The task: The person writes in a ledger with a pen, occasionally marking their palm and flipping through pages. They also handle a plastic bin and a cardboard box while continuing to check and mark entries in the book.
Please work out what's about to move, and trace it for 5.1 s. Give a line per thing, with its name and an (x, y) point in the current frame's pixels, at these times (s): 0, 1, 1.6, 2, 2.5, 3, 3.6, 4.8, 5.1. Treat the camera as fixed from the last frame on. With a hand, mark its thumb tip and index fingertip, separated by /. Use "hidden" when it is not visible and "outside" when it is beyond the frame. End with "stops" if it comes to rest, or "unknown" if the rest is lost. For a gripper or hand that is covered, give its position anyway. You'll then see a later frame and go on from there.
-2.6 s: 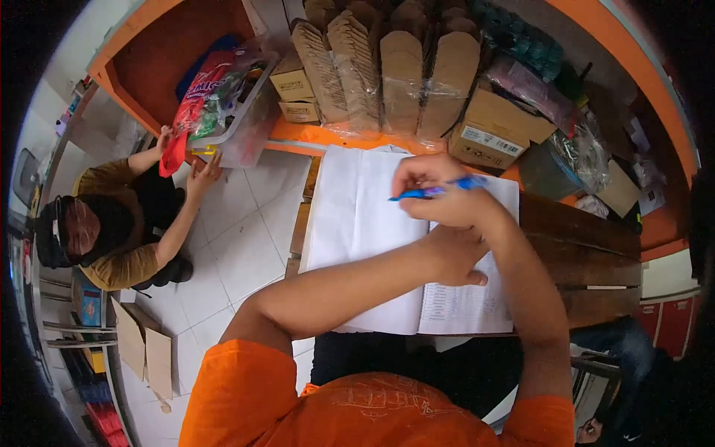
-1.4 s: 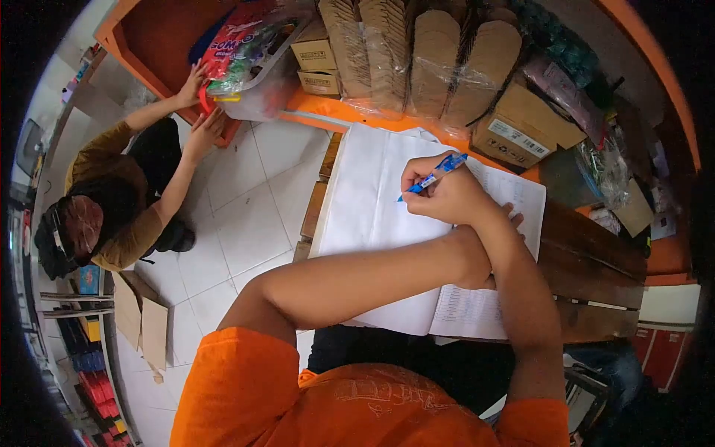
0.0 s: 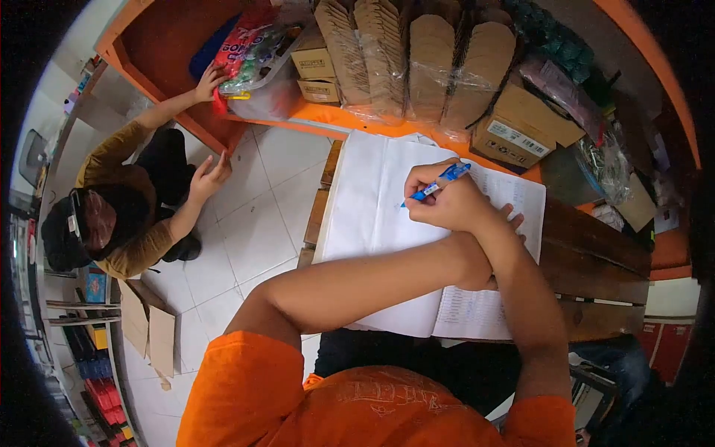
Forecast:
blue ballpoint pen: (436, 184) (434, 188) (437, 183) (434, 182) (586, 132) (542, 211) (556, 214) (567, 191) (570, 192)
right hand: (409, 203)/(415, 197) (411, 207)/(415, 200) (412, 203)/(415, 197) (410, 203)/(414, 197) (545, 113)/(547, 108) (533, 181)/(538, 171) (549, 181)/(560, 170) (573, 172)/(572, 167) (577, 172)/(568, 172)

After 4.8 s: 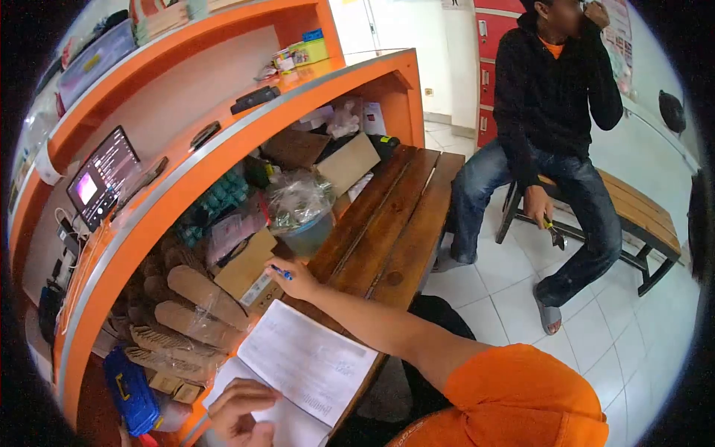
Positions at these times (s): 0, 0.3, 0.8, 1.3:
left hand: (276, 422)/(270, 391) outside/(378, 431) outside/(326, 437) outside/(254, 362)

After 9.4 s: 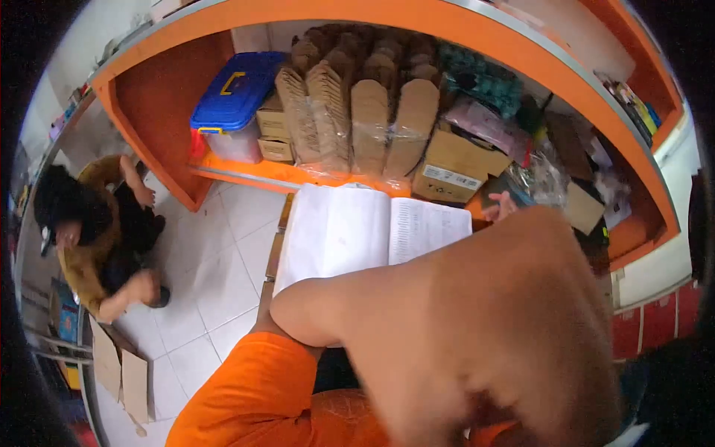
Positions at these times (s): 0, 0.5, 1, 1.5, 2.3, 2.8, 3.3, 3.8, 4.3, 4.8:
blue ballpoint pen: hidden hidden (510, 216) (499, 216) (497, 221) (500, 224) (504, 225) stops
open ledger book: (380, 257) (380, 257) (380, 257) (380, 257) (384, 268) (386, 267) (378, 269) (382, 270) (388, 281) (392, 279)
left hand: (522, 427)/(573, 368) (589, 271)/(595, 239) (434, 216)/(422, 197) (432, 224)/(418, 215) (432, 218)/(433, 211) (433, 217)/(433, 215) (433, 221)/(433, 221) (430, 220)/(439, 205) (434, 212)/(435, 207) (434, 210)/(435, 202)
right hand: (504, 189)/(489, 193) (501, 188)/(487, 190) (501, 193)/(487, 195) (479, 197)/(476, 195) (468, 207)/(470, 198) (464, 212)/(472, 203) (487, 193)/(475, 198) (477, 205)/(471, 210) (482, 210)/(472, 213) (484, 213)/(478, 214)

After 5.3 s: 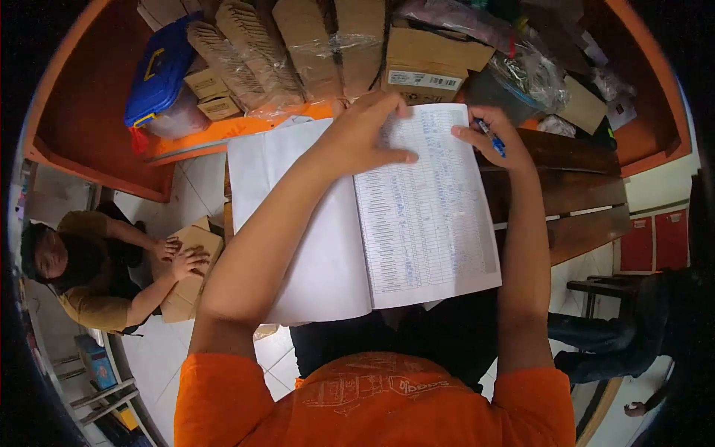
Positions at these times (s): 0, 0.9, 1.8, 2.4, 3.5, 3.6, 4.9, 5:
blue ballpoint pen: (490, 136) (489, 218) (486, 211) (487, 212) (518, 230) (518, 232) (502, 224) (513, 222)
open ledger book: (362, 212) (360, 218) (360, 218) (360, 218) (338, 217) (333, 217) (350, 214) (350, 214)
left hand: (412, 159)/(403, 119) (430, 186)/(436, 137) (430, 189)/(433, 141) (433, 191)/(433, 140) (424, 128)/(420, 111) (413, 108)/(416, 100) (425, 185)/(432, 147) (417, 161)/(412, 113)
right hand: (451, 127)/(460, 129) (454, 198)/(462, 201) (451, 192)/(462, 203) (452, 194)/(462, 203) (483, 191)/(490, 202) (497, 188)/(499, 201) (468, 203)/(477, 203) (478, 198)/(485, 202)

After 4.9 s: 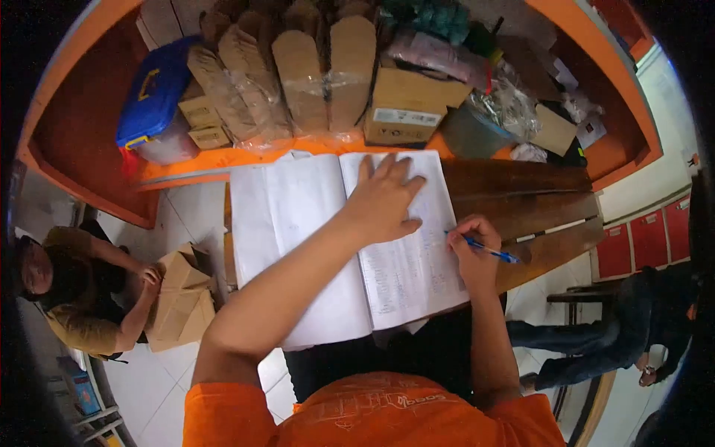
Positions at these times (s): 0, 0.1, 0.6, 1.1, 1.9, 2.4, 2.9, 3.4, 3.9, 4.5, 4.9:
blue ballpoint pen: (483, 247) (492, 244) hidden hidden (502, 196) (496, 199) (533, 231) (479, 428) (477, 264) (482, 253) (478, 254)
left hand: (413, 217)/(419, 183) (405, 196)/(401, 152) (396, 176)/(391, 152) (395, 174)/(388, 151) (377, 152)/(377, 147) (362, 154)/(361, 156) (382, 169)/(384, 153) (386, 173)/(388, 153) (381, 242)/(407, 200) (398, 237)/(416, 201) (407, 231)/(420, 193)
right hand: (452, 230)/(459, 231) (460, 226)/(467, 229) outside/(562, 440) unknown

